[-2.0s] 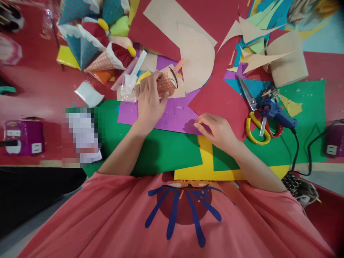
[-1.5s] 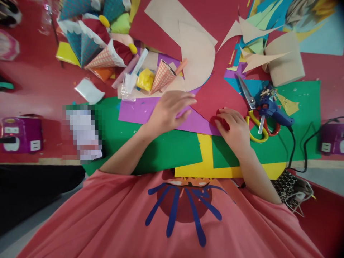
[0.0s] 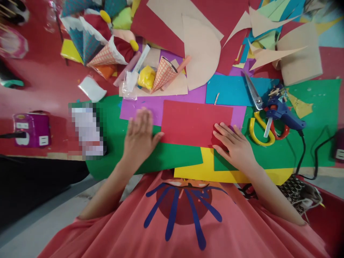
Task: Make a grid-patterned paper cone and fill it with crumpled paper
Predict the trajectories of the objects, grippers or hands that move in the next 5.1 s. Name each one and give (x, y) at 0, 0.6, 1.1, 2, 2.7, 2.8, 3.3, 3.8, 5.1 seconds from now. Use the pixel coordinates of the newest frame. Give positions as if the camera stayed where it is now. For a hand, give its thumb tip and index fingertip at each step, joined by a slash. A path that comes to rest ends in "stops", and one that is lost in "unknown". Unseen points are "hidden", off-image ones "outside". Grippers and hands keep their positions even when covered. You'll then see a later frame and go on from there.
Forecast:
left hand: (162, 133)/(152, 110) (173, 143)/(180, 130) (169, 125)/(169, 125) (164, 121)/(166, 124) (207, 151)/(217, 134) (216, 151)/(222, 131) (190, 130)/(190, 106) (177, 127)/(171, 104) (194, 153)/(195, 126)
right hand: (215, 144)/(212, 133) (214, 147)/(212, 132) (214, 148)/(212, 132) (214, 147)/(214, 133) (214, 147)/(214, 134) (215, 147)/(214, 136) (217, 145)/(214, 136) (218, 144)/(213, 136) (205, 151)/(203, 131)

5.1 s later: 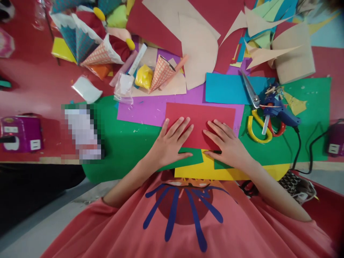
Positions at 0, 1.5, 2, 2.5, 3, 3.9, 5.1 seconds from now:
left hand: (194, 153)/(194, 125) (168, 125)/(167, 126) (167, 126)/(170, 124) (165, 141)/(171, 141) (167, 126)/(161, 133) (184, 140)/(189, 127) (191, 149)/(191, 130)
right hand: (205, 150)/(202, 130) (227, 131)/(226, 132) (230, 137)/(228, 136) (228, 144)/(224, 142) (228, 130)/(227, 132) (200, 139)/(190, 128) (201, 141)/(192, 130)

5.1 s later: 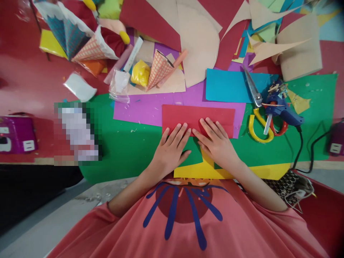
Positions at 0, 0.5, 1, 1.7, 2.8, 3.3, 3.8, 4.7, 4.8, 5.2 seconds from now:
red paper rectangle: (197, 120) (197, 121) (199, 121) (197, 121) (197, 122) (197, 121) (198, 122) (203, 118) (205, 117) (182, 57)
scissors with yellow and red handles: (260, 110) (260, 110) (260, 110) (260, 110) (260, 110) (260, 110) (260, 110) (260, 110) (260, 110) (243, 128)
blue hot glue gun: (281, 109) (281, 109) (281, 109) (281, 109) (281, 109) (281, 109) (281, 109) (281, 109) (287, 106) (264, 116)
left hand: (191, 149)/(190, 130) (191, 149)/(192, 130) (192, 150)/(192, 131) (192, 151)/(199, 135) (163, 154)/(167, 135) (193, 150)/(197, 138) (160, 149)/(168, 134) (189, 129)/(198, 120) (188, 126)/(196, 119) (165, 92)/(174, 84)
right hand: (200, 140)/(191, 129) (200, 146)/(191, 133) (204, 146)/(197, 135) (218, 150)/(218, 132) (225, 153)/(226, 138) (203, 147)/(199, 137) (225, 148)/(223, 139) (263, 129)/(267, 112) (262, 129)/(268, 110) (254, 142)/(248, 125)

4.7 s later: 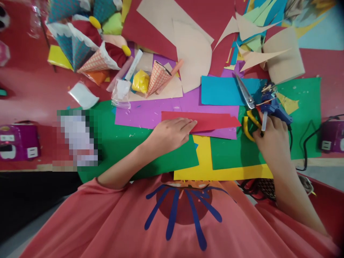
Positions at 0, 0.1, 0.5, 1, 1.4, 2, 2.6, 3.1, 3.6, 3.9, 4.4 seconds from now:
red paper rectangle: (200, 121) (201, 119) (179, 67) (182, 73) (182, 75) (186, 93) (210, 107) (173, 54) (207, 114) (204, 100) (204, 96)
scissors with yellow and red handles: (253, 112) (254, 112) (238, 129) (257, 124) (262, 140) (238, 141) (232, 139) (232, 117) (238, 112) (237, 107) (240, 105)
blue hot glue gun: (274, 108) (275, 107) (255, 117) (276, 109) (268, 111) stops
left hand: (187, 132)/(195, 123) (186, 129)/(194, 122) (164, 98)/(172, 90) (164, 92)/(173, 80) (164, 94)/(175, 85) (176, 101)/(186, 100) (192, 105)/(210, 110) (188, 101)/(193, 100) unknown
right hand: (257, 130)/(260, 114) (257, 129)/(261, 112) (249, 142)/(242, 126) (266, 137)/(271, 126) (263, 142)/(261, 134) (240, 152)/(229, 151) (221, 121)/(209, 116) (232, 112)/(219, 115) (217, 125)/(222, 110) (214, 118)/(222, 102) (214, 117)/(222, 100)

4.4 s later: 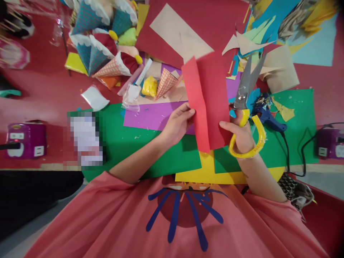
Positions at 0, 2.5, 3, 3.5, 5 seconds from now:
red paper rectangle: (208, 102) (193, 65) (194, 64) (192, 64) (200, 76)
scissors with yellow and red handles: (242, 111) hidden hidden (226, 147) hidden
left hand: (195, 108)/(195, 107) (179, 98)/(180, 92) (180, 100)/(180, 93) (178, 101)/(181, 94) (190, 105)/(185, 97)

